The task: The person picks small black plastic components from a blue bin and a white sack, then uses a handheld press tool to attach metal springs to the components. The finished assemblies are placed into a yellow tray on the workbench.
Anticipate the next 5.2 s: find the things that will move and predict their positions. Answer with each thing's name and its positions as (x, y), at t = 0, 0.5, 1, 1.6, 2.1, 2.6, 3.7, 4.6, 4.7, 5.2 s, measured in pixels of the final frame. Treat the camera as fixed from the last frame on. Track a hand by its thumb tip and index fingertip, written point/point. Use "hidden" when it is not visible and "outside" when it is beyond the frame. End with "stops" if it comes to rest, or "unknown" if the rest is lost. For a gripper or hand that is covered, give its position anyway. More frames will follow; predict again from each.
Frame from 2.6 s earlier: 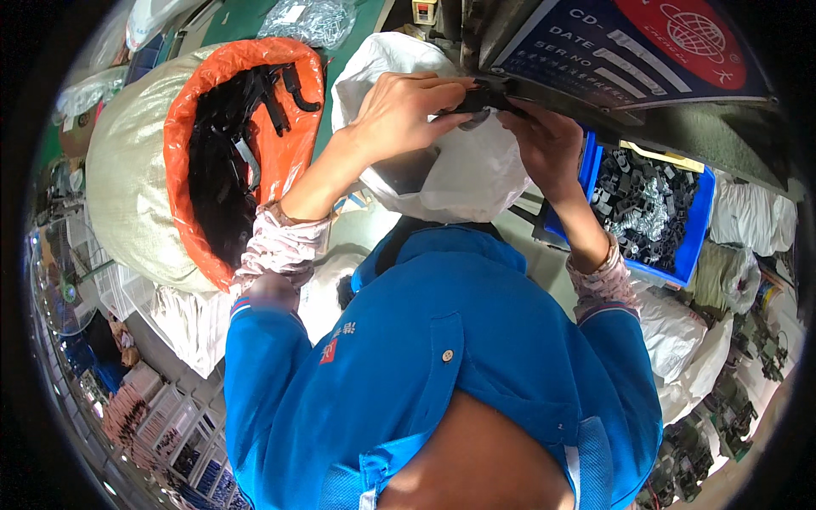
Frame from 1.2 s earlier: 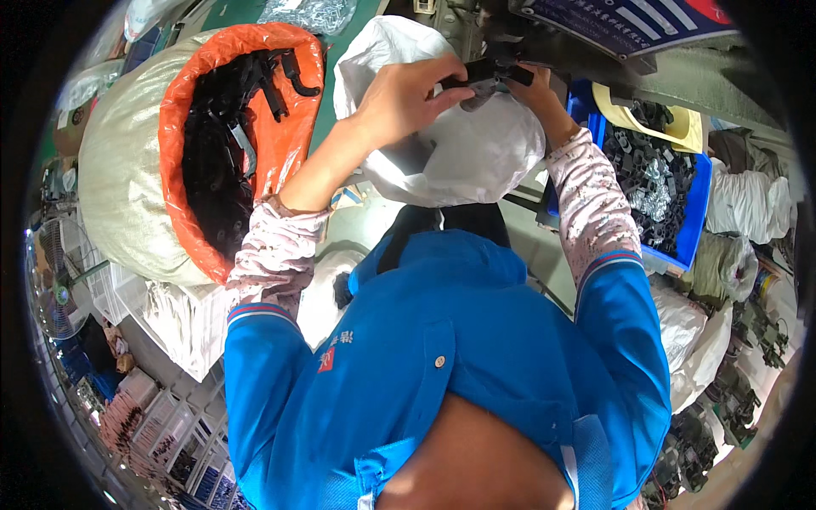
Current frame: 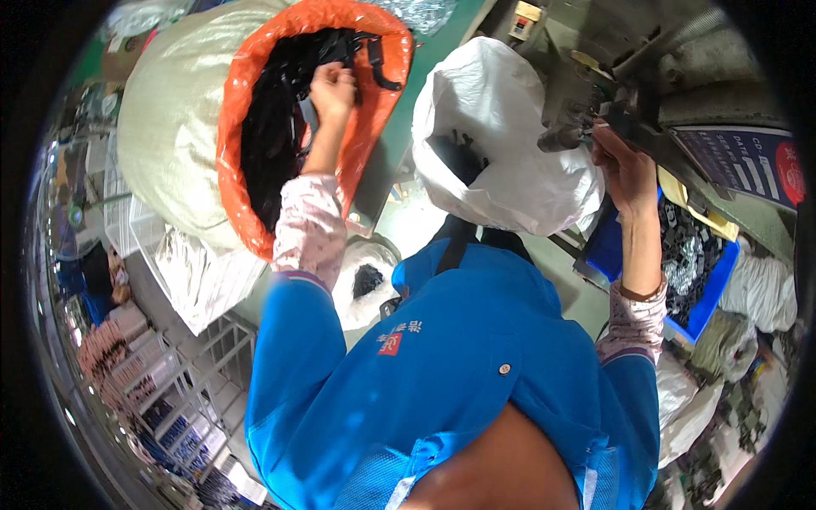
black plastic strap: hidden hidden (340, 110) (631, 222) (627, 229) (604, 261) (581, 259) (568, 232) (569, 229) (551, 245)
small black plastic clip: hidden hidden hidden hidden (642, 242) (647, 242) (621, 226) (596, 229) (597, 228) (609, 224)
metal coil spring: hidden hidden hidden hidden hidden (654, 259) (612, 223) (592, 228) (592, 227) (598, 222)
left hand: (352, 69)/(347, 65) (322, 47)/(309, 54) (321, 106)/(333, 93) (632, 237)/(631, 215) (646, 230)/(644, 222) (638, 220)/(637, 224) (607, 221)/(604, 215) (589, 235)/(588, 226) (590, 232)/(588, 225) (571, 203)/(573, 210)
right hand: (601, 134)/(597, 127) (581, 185)/(586, 171) (649, 287)/(652, 283) (651, 292)/(656, 287) (659, 259)/(664, 260) (652, 269)/(658, 264) (617, 235)/(627, 219) (607, 236)/(595, 222) (607, 236)/(598, 221) (620, 229)/(613, 215)

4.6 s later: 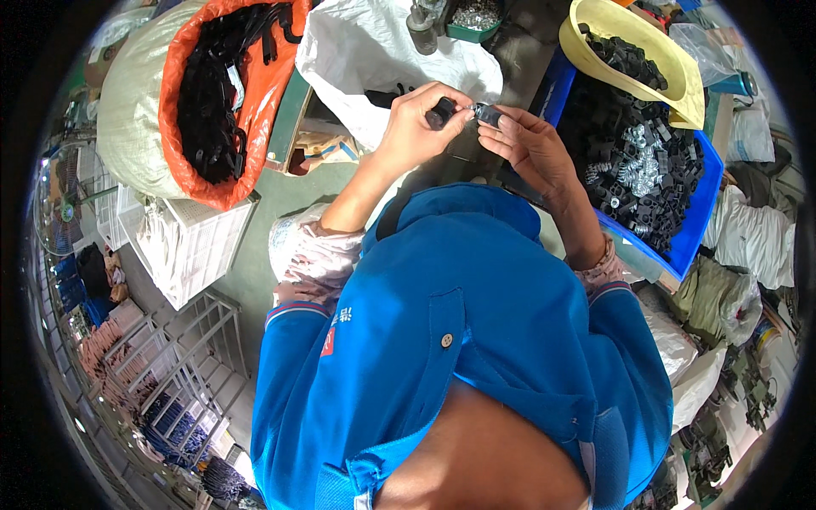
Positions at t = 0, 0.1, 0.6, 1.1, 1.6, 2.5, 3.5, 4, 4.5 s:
black plastic strap: (440, 115) (441, 113) (433, 138) (456, 153) (463, 155) (495, 115) (439, 66) (395, 64) (398, 42)
small black plastic clip: (490, 115) (489, 113) (505, 107) (523, 98) (515, 105) (517, 103) (460, 55) (410, 56) hidden
metal coil spring: (477, 111) (477, 109) (490, 107) (509, 108) (504, 119) hidden hidden hidden hidden
black plastic buckle lever: hidden hidden hidden hidden hidden hidden (519, 68) (447, 53) (439, 38)
left hand: (469, 115)/(464, 105) (470, 112)/(465, 104) (442, 87)/(455, 99) (474, 131)/(490, 115) (485, 139)/(499, 120) (508, 126)/(499, 124) (451, 82)/(430, 81) (398, 79)/(378, 78) (390, 58)/(403, 33)
right hand: (503, 119)/(490, 109) (503, 119)/(491, 107) (518, 108)/(511, 99) (542, 95)/(534, 85) (531, 98)/(524, 90) (545, 114)/(537, 98) (539, 75)/(543, 55) (453, 64)/(453, 44) (432, 51)/(432, 29)

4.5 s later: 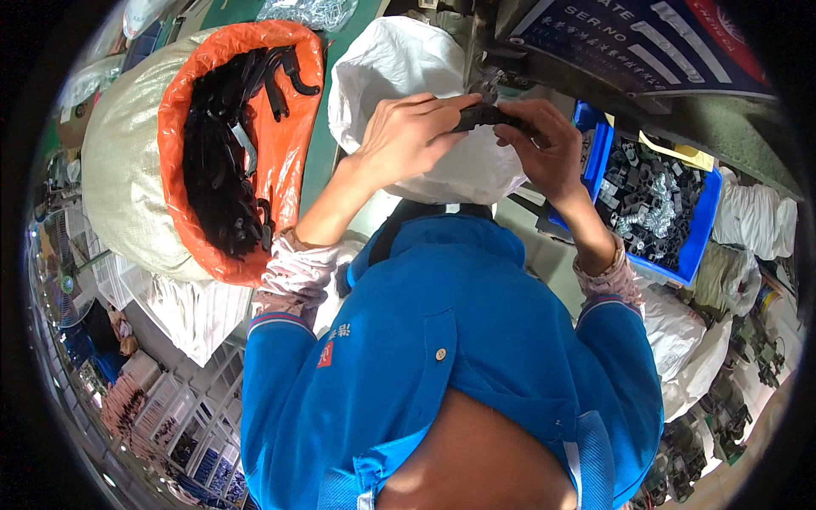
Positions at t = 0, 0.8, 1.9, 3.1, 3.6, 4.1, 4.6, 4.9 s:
black plastic strap: (462, 120) (467, 82) hidden hidden hidden hidden hidden hidden
black plastic strap: (274, 97) (274, 97) (274, 97) (274, 97) (274, 97) (261, 118) (516, 227) (563, 235)
black plastic buckle lever: (506, 119) (517, 86) hidden hidden hidden hidden hidden hidden
left hand: (453, 138)/(466, 109) (464, 98)/(470, 74) (410, 171)/(406, 157) (386, 191)/(399, 181) (327, 127)/(329, 126) (259, 103)/(258, 101) (528, 223)/(549, 209) (553, 238)/(573, 214)
right hand: (499, 133)/(499, 108) (512, 96)/(511, 81) (524, 66)/(523, 47) (513, 122)/(516, 124) (508, 141)/(516, 139) (551, 204)/(552, 204) (574, 211)/(563, 195) (581, 235)/(586, 226)

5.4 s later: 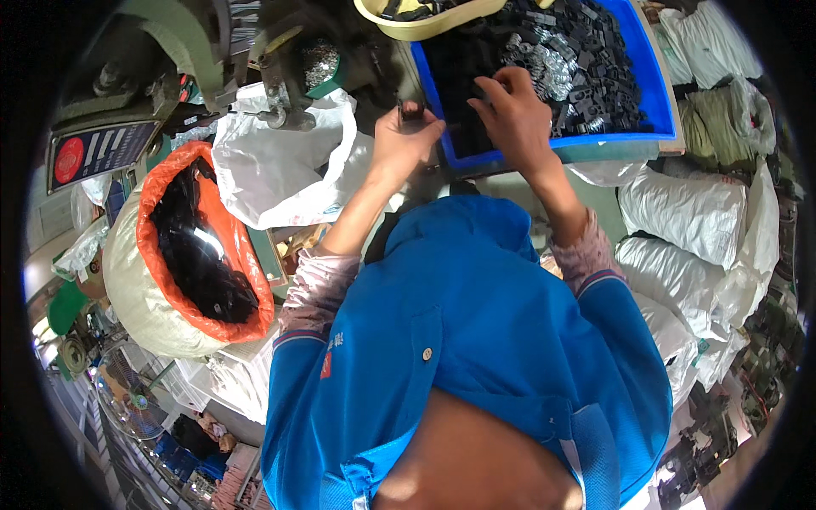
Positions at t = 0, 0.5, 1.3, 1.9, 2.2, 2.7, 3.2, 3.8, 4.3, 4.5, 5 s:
black plastic strap: (412, 120) (456, 129) (449, 115) (426, 110) (421, 114) (405, 128) (375, 145) (332, 153) (331, 156) (352, 175) (382, 194)
small black plastic clip: hidden hidden hidden (490, 126) (474, 119) (447, 117) (422, 116) (394, 115) (389, 120) (400, 105) (399, 100)
metal coil spring: hidden hidden (484, 131) (460, 120) (459, 121) (438, 114) (409, 117) (374, 123) (372, 131) (386, 121) (392, 120)
left hand: (444, 126)/(437, 120) (475, 144)/(468, 116) (479, 136)/(466, 120) (450, 117)/(449, 114) (449, 119)/(447, 114) (438, 134)/(433, 119) (411, 136)/(397, 122) (367, 131)/(361, 123) (366, 133)/(364, 128) (350, 140)/(353, 129) (398, 156)/(396, 130)
right hand: (479, 99)/(481, 81) (522, 141)/(524, 122) (497, 130)/(486, 128) (497, 135)/(497, 120) (475, 124)/(475, 111) (450, 113)/(444, 105) (410, 125)/(385, 122) (409, 111)/(397, 107) (406, 117)/(394, 104) (415, 94)/(398, 86) (409, 80)/(400, 77)

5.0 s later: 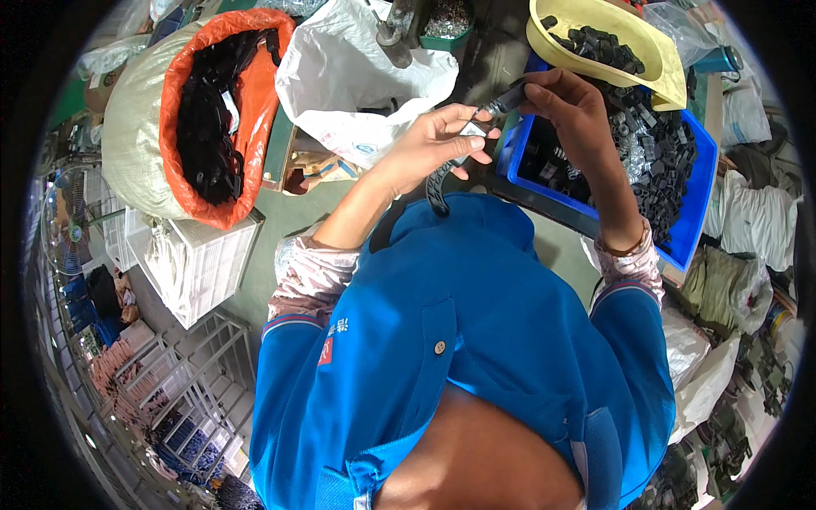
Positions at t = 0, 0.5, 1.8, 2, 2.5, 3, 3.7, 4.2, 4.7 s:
black plastic strap: (449, 163) (463, 153) (434, 76) (422, 71) (388, 76) (386, 40) (391, 38) (380, 38) (342, 88)
small black plastic clip: (511, 98) (508, 111) (445, 65) (433, 55) hidden hidden hidden hidden hidden
black plastic buckle lever: hidden hidden (550, 24) (478, 56) (418, 54) (401, 26) (421, 26) (410, 28) hidden
left hand: (480, 141)/(488, 119) (495, 144)/(499, 125) (441, 89)/(418, 101) (427, 84)/(405, 86) (376, 86)/(363, 81) (359, 49)/(358, 37) (366, 43)/(367, 29) (361, 47)/(364, 33) (299, 33)/(302, 28)
right hand: (533, 90)/(524, 81) (524, 103)/(517, 97) (558, 40)/(544, 17) (495, 62)/(485, 39) (425, 61)/(422, 47) (403, 37)/(402, 23) (420, 36)/(425, 29) (464, 46)/(465, 34) (480, 50)/(485, 32)

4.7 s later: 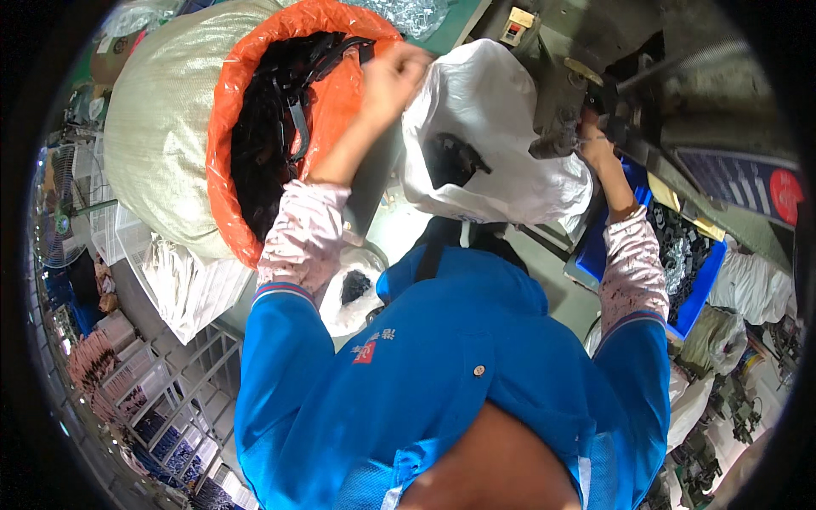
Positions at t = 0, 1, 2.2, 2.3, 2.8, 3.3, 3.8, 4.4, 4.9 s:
black plastic strap: (363, 54) (479, 171) (646, 258) (654, 269) (641, 253) (648, 262) (648, 252) (636, 250) (627, 244)
metal coil spring: hidden hidden hidden hidden hidden (638, 275) (642, 265) (635, 249) (627, 233)
left hand: (424, 69)/(426, 62) (455, 148)/(468, 130) (640, 254)/(653, 242) (646, 260)/(663, 249) (640, 256)/(639, 238) (638, 271)/(641, 258) (643, 260)/(642, 240) (631, 258)/(637, 237) (624, 235)/(625, 231)
right hand: (571, 131)/(578, 112) (587, 135)/(578, 126) (650, 252)/(656, 244) (650, 264)/(651, 255) (630, 275)/(634, 279) (636, 283)/(636, 277) (647, 276)/(648, 268) (646, 260)/(647, 247) (640, 250)/(635, 234)

